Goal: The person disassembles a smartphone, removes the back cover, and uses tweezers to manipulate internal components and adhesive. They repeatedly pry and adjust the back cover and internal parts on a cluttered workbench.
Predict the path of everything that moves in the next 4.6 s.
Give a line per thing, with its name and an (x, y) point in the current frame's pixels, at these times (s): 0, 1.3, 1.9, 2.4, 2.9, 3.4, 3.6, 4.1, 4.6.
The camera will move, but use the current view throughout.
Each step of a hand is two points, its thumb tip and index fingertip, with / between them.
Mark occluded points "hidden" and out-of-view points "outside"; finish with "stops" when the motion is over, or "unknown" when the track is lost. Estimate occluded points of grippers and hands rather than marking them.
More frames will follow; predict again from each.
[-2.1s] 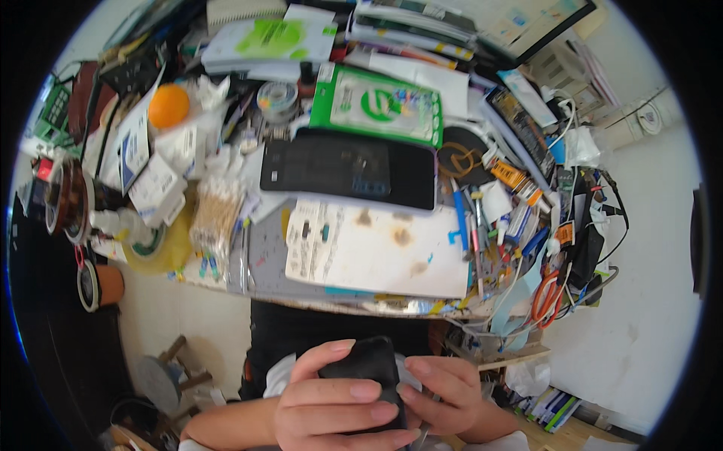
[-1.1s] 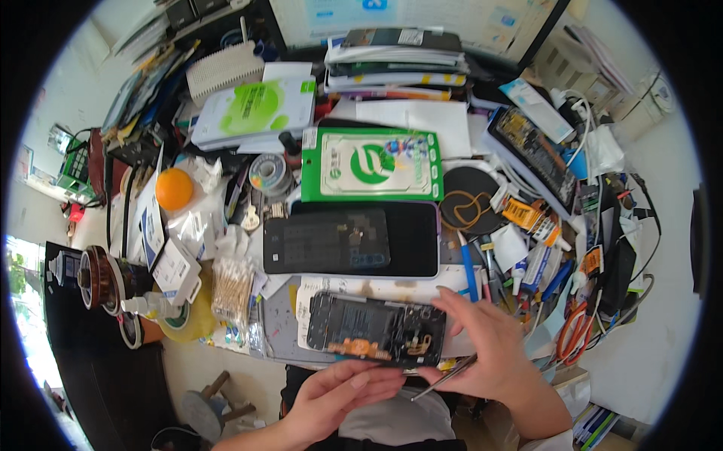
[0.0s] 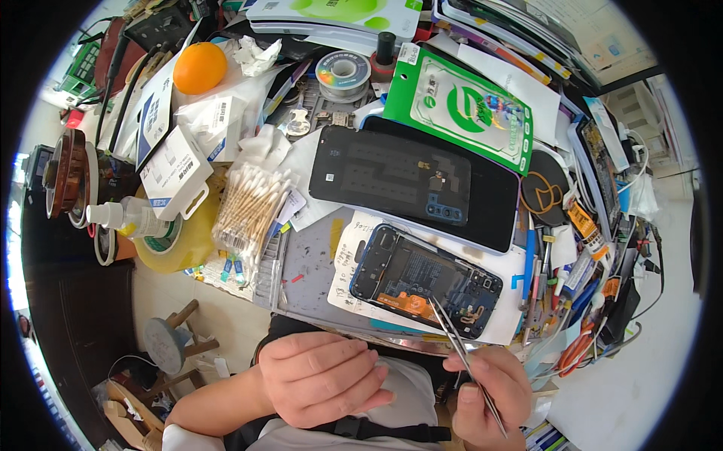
metal tweezers: (467, 363) (423, 312) (428, 308) (434, 355) (385, 398) (437, 337) (432, 323) (428, 315) (423, 369)
left hand: (382, 380)/(379, 368) (408, 337)/(401, 294) (410, 339)/(404, 294) (380, 352)/(373, 304) (295, 352)/(298, 340) (287, 304)/(292, 272) (384, 362)/(377, 297) (392, 356)/(387, 297) (376, 357)/(356, 301)
right hand: (458, 386)/(465, 363) (408, 315)/(415, 287) (420, 322)/(418, 295) (424, 371)/(438, 343) (377, 408)/(378, 392) (417, 345)/(438, 313) (419, 329)/(434, 298) (412, 319)/(424, 292) (424, 389)/(427, 373)

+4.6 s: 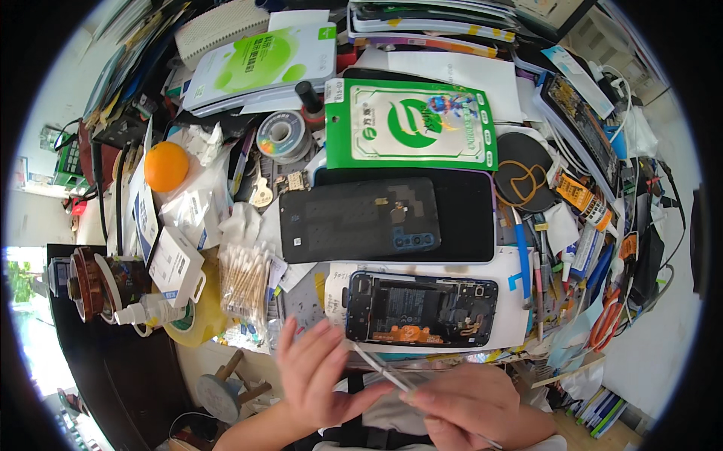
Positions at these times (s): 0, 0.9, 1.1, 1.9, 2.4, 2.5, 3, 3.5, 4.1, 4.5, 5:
dark phone back cover: (360, 219) (360, 219) (360, 219) (360, 219) (360, 219) (360, 219) (360, 219) (343, 209) (367, 364) (309, 386) (289, 397)
metal tweezers: (416, 395) (407, 358) (411, 356) (404, 354) (399, 350) (397, 351) (427, 393) (527, 400) (516, 359) (396, 425) outside
left hand: (389, 382)/(349, 342) (354, 369)/(289, 312) (377, 357)/(328, 266) (377, 347)/(324, 258) (376, 344)/(339, 264) (376, 347)/(344, 271) (297, 291)/(268, 256) (272, 229)/(271, 202) (254, 386)/(258, 334) (301, 396)/(299, 369) (276, 409)/(281, 374)
right hand: (422, 411)/(415, 400) (399, 369)/(394, 343) (399, 366)/(396, 341) (399, 373)/(394, 347) (398, 368)/(392, 350) (401, 368)/(392, 352) (436, 413)/(423, 394) (558, 418)/(540, 396) (479, 357)/(479, 342) (402, 390)/(404, 391) (394, 400)/(398, 407)

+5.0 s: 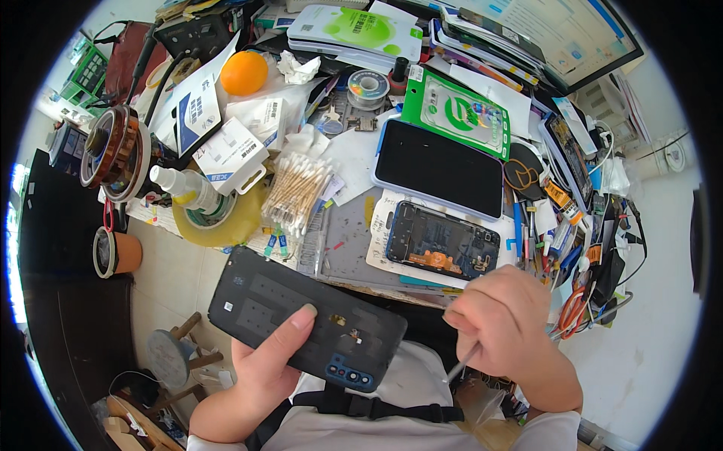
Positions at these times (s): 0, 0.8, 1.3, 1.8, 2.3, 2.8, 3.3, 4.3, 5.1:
dark phone back cover: (307, 319) (308, 332) (307, 325) (289, 345) (289, 335) (287, 338) (287, 358) (296, 364) (292, 355)
metal tweezers: (465, 361) (462, 367) (461, 370) (397, 380) (457, 357) (528, 318) (382, 356) (436, 346) (456, 368)
left hand: (304, 321)/(313, 285) (303, 333)/(297, 302) (306, 322)/(307, 282) (315, 353)/(312, 308) (275, 337)/(270, 299) (277, 339)/(271, 302) (291, 358)/(284, 324) (328, 358)/(331, 330) (322, 345)/(330, 312)
right hand: (435, 305)/(449, 299) (410, 347)/(406, 330) (429, 340)/(419, 320) (382, 344)/(395, 337) (450, 315)/(451, 312) (511, 293)/(499, 285) (374, 332)/(387, 327) (402, 332)/(402, 314) (425, 339)/(430, 325)

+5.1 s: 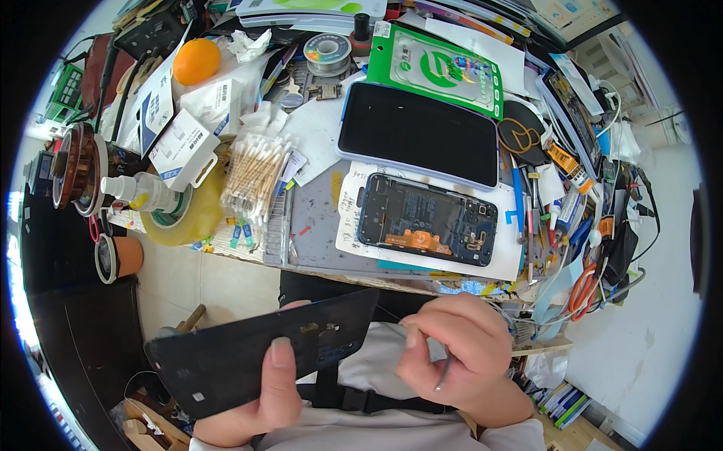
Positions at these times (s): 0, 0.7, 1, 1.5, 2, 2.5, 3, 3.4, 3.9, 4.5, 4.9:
dark phone back cover: (262, 355) (239, 318) (254, 356) (322, 372) (224, 307) (319, 374) (250, 355) (316, 371) (329, 375) (246, 302) (286, 326)
metal tweezers: (444, 370) (425, 364) (404, 351) (398, 317) (408, 358) (398, 323) (400, 326) (399, 320) (392, 321) (423, 351) (409, 360)
left hand: (289, 346)/(298, 308) (235, 330)/(233, 277) (269, 352)/(269, 307) (317, 373)/(307, 340) (216, 324)/(198, 281) (317, 371)/(313, 345) (261, 353)/(264, 308) (315, 371)/(310, 343) (327, 380)/(324, 362) (228, 309)/(225, 270) (277, 322)/(290, 285)
right hand: (409, 334)/(411, 320) (367, 358)/(359, 343) (344, 356)/(337, 349) (350, 334)/(341, 334) (358, 363)/(341, 351) (343, 336)/(326, 326) (348, 339)/(334, 330) (346, 331)/(329, 321) (347, 335)/(343, 335) (367, 355)/(356, 341) (409, 331)/(402, 305)

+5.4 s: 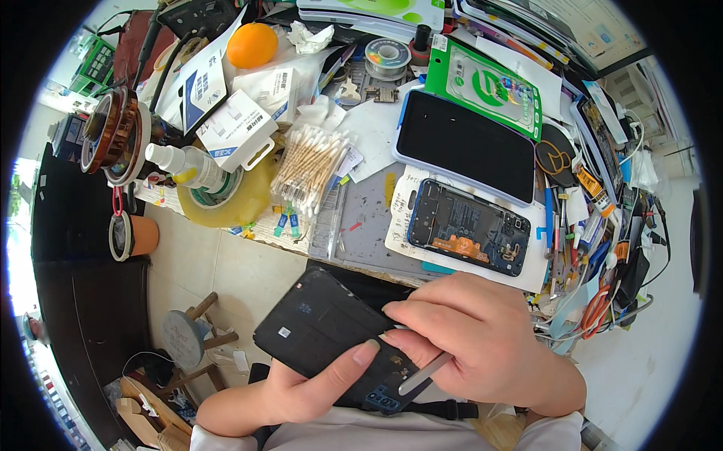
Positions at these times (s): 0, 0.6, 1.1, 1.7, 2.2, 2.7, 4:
dark phone back cover: (339, 342) (369, 370) (367, 374) (339, 366) (327, 333) (311, 323) (302, 325)
metal tweezers: (429, 371) (424, 359) (420, 390) (468, 335) (482, 266) (471, 367) (494, 369)
left hand: (364, 351)/(377, 322) (391, 382)/(409, 347) (387, 381)/(404, 350) (358, 374)/(370, 341) (236, 327)/(344, 310) (357, 346)/(364, 308) (336, 354)/(354, 324)
right hand: (396, 341)/(403, 316) (400, 323)/(413, 311) (420, 343)/(425, 337) (403, 285)/(389, 259) (409, 292)/(401, 238) (398, 360)/(401, 290) (429, 349)/(419, 335)

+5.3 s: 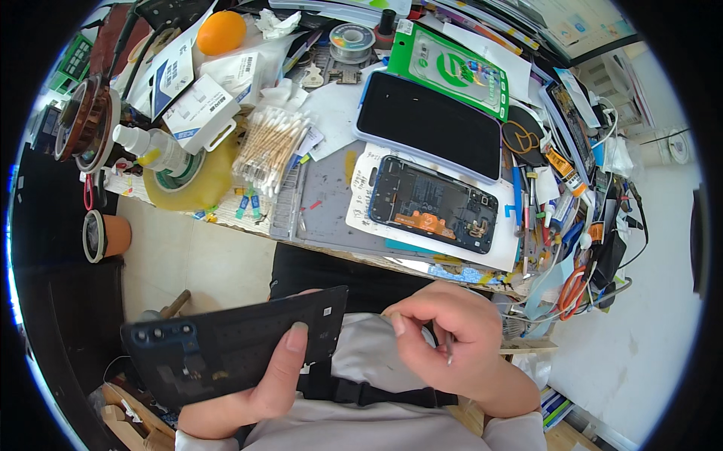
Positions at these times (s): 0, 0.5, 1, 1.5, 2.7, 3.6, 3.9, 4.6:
dark phone back cover: (235, 347) (252, 328) (349, 113) (365, 97) stops
metal tweezers: (448, 347) (386, 360) (453, 359) hidden hidden (494, 344) (473, 339) (450, 287)
left hand: (298, 331)/(318, 305) (303, 331)/(287, 286) (351, 77)/(383, 106) (400, 218)/(389, 182) (398, 276)/(397, 231) (416, 337)/(418, 290) (390, 340)/(379, 322) (255, 239)/(254, 219)
right hand: (394, 327)/(395, 315) (364, 338)/(365, 327) (420, 339)/(417, 323) (450, 297)/(460, 274) (434, 270)/(443, 249) (440, 342)/(439, 328) (423, 339)/(415, 317) (431, 257)/(439, 243)

